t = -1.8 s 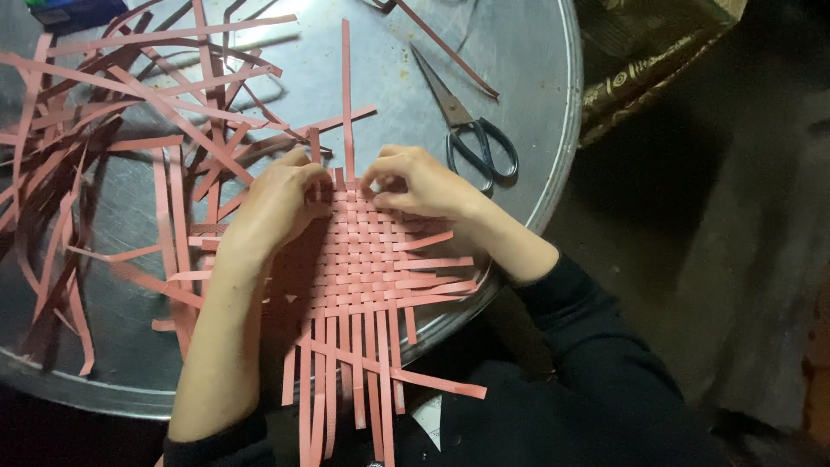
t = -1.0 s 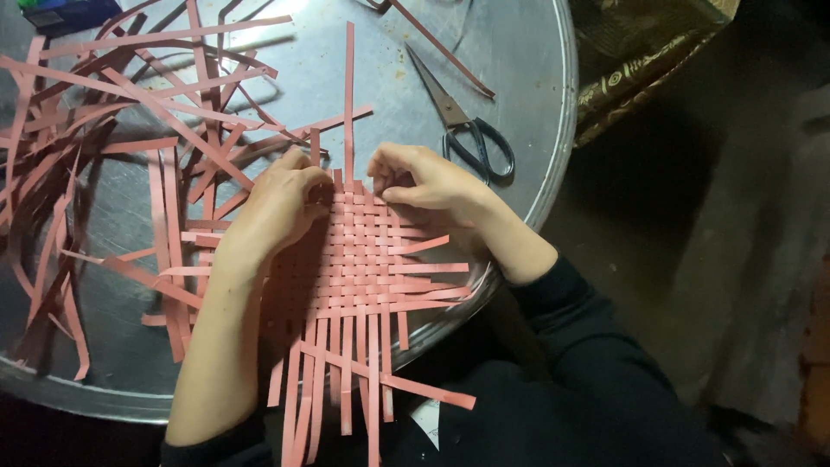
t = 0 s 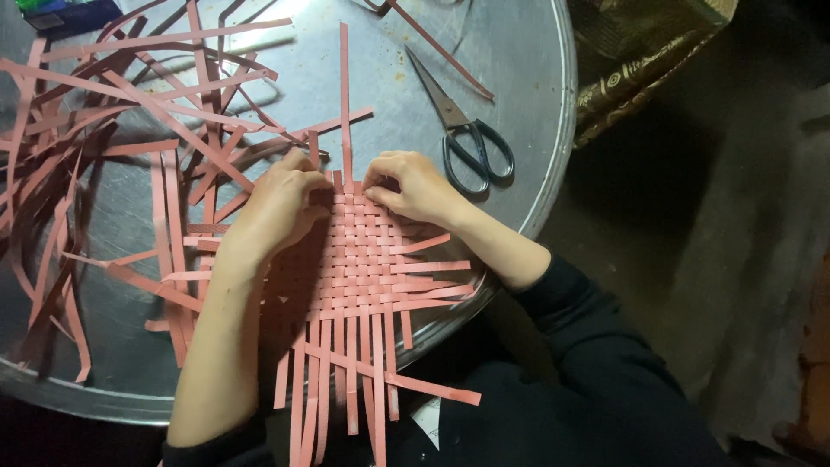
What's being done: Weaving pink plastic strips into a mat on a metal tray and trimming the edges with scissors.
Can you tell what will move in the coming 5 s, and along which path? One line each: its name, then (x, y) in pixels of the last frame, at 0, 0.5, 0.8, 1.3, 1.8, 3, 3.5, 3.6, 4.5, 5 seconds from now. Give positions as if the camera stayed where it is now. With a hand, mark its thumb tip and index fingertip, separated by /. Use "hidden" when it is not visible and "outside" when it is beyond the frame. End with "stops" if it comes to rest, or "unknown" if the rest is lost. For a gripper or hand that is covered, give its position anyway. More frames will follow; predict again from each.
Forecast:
left hand: (327, 217)/(330, 195) (351, 235)/(329, 200) (347, 235)/(328, 199) (347, 230)/(353, 207) (350, 232)/(354, 206) (346, 234)/(341, 208) (335, 236)/(332, 200) (335, 237)/(331, 200) (238, 165)/(243, 156) (310, 138)/(302, 120)
right hand: (367, 194)/(366, 189) (360, 172)/(356, 165) (345, 175)/(352, 167) (368, 193)/(361, 185) (382, 210)/(368, 192) (373, 210)/(370, 198) (374, 208)/(371, 198) (377, 207)/(371, 198) (393, 163)/(391, 160) (466, 145)/(482, 135)

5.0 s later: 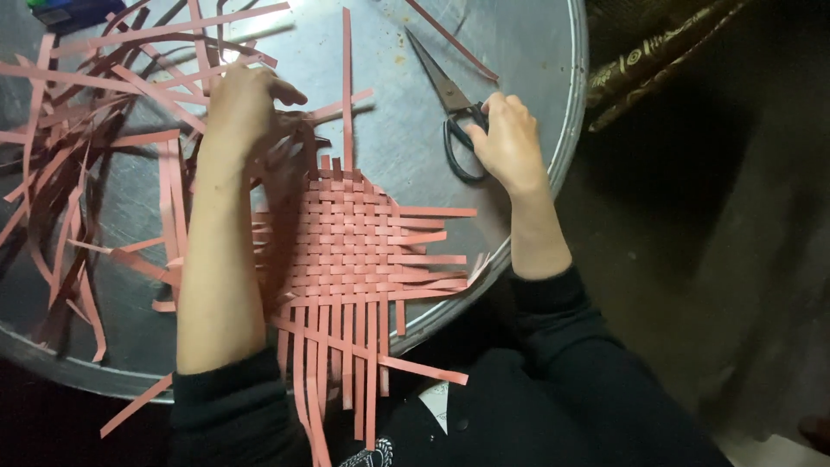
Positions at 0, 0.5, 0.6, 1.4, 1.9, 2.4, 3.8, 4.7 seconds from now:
black-handled scissors: (462, 108) (464, 109) (464, 109) (476, 115) (477, 126) (405, 146) (409, 216) (395, 214)
long pink plastic strip: (311, 117) (315, 114) (315, 116) (284, 84) (246, 23) (219, 60) (268, 266) (241, 295)
left hand: (309, 120)/(301, 102) (318, 107)/(302, 111) (320, 122)/(312, 115) (293, 89)/(294, 89) (242, 18)/(257, 3) (212, 76)/(246, 15) (285, 197)/(321, 119) (282, 208)/(331, 140)
right hand: (468, 125)/(485, 115) (488, 147)/(491, 136) (486, 148)/(491, 133) (497, 155)/(509, 131) (462, 161)/(489, 150) (405, 187)/(429, 169) (434, 257)/(444, 233) (415, 254)/(448, 229)

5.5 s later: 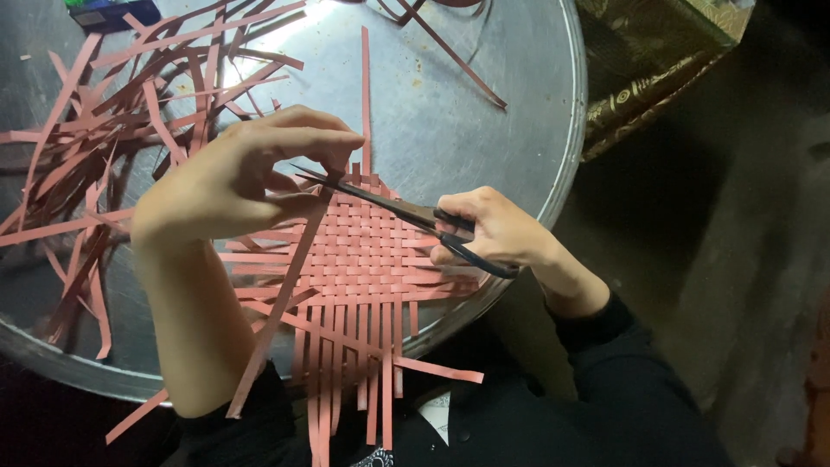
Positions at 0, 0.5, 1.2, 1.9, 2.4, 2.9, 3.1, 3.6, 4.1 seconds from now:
woven pink mat: (355, 253) (355, 253) (355, 253) (367, 251) (378, 251) stops
black-handled scissors: (418, 215) (434, 196) (464, 111) stops
long pink plastic strip: (284, 293) (258, 252) (250, 180) stops
short pink strip piece: hidden (288, 109) (288, 109) (288, 95) (402, 169) (388, 178) (387, 178) (391, 183) (395, 181)
left hand: (321, 203)/(369, 148) (262, 156)/(277, 87) (261, 128)/(284, 103) (355, 213)/(366, 200) (369, 224)/(377, 199) (374, 224)/(378, 200) (375, 224)/(380, 204) stops
right hand: (426, 256)/(462, 237) (432, 222)/(464, 211) (464, 142)/(489, 131) (292, 93)/(296, 97) (396, 177)/(402, 179) (391, 190)/(401, 193) (393, 189)/(401, 193) (395, 195)/(400, 194) (398, 195)/(401, 192)

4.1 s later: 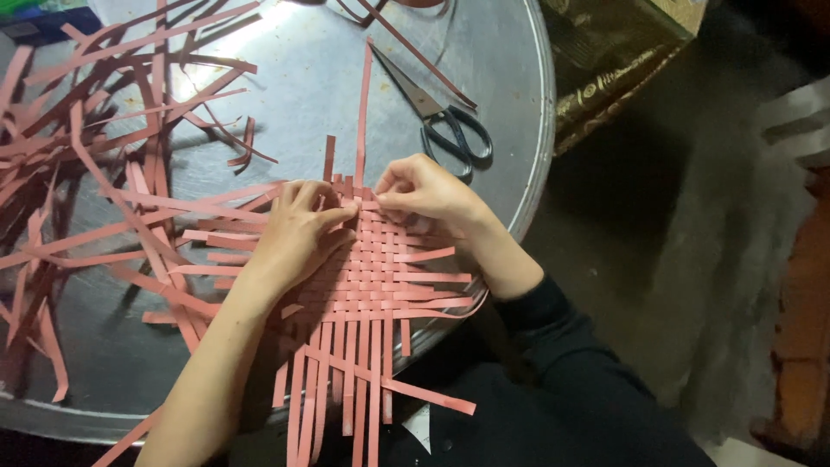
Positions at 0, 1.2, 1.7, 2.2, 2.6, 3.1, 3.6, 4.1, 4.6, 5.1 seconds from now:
short pink strip piece: (370, 204) (374, 192) (363, 185) (367, 180) (371, 183) (370, 196) (358, 192) stops
left hand: (352, 236)/(357, 222) (367, 220)/(367, 214) (365, 216)/(366, 213) (364, 211)/(375, 204) (365, 217)/(375, 209) (365, 214)/(371, 212) (358, 224)/(373, 221) (365, 234)/(337, 197) (365, 232)/(324, 187) (363, 233)/(332, 187)

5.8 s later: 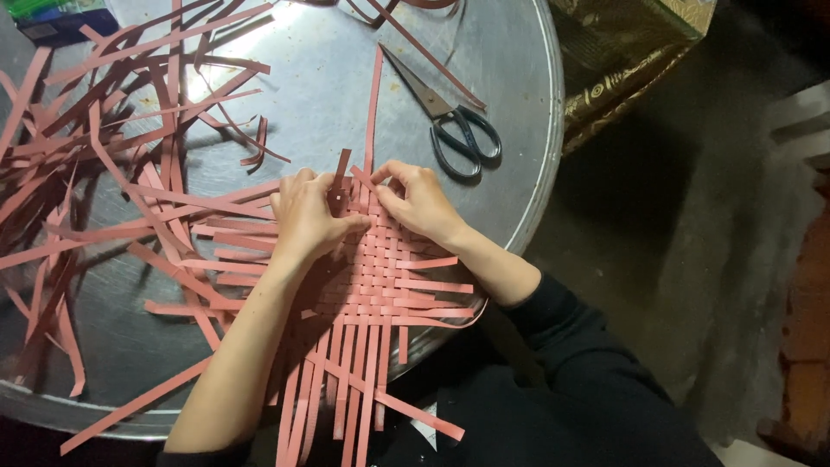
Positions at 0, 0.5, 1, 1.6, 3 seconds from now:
short pink strip piece: (364, 179) (362, 182) (359, 188) (360, 193) (354, 197)
left hand: (371, 228)/(339, 201) (368, 226)/(343, 204) (347, 223)/(329, 200) stops
right hand: (381, 192)/(370, 185) (380, 192)/(365, 182) (376, 193)/(361, 190) (374, 194)/(355, 190) (366, 204)/(357, 196)

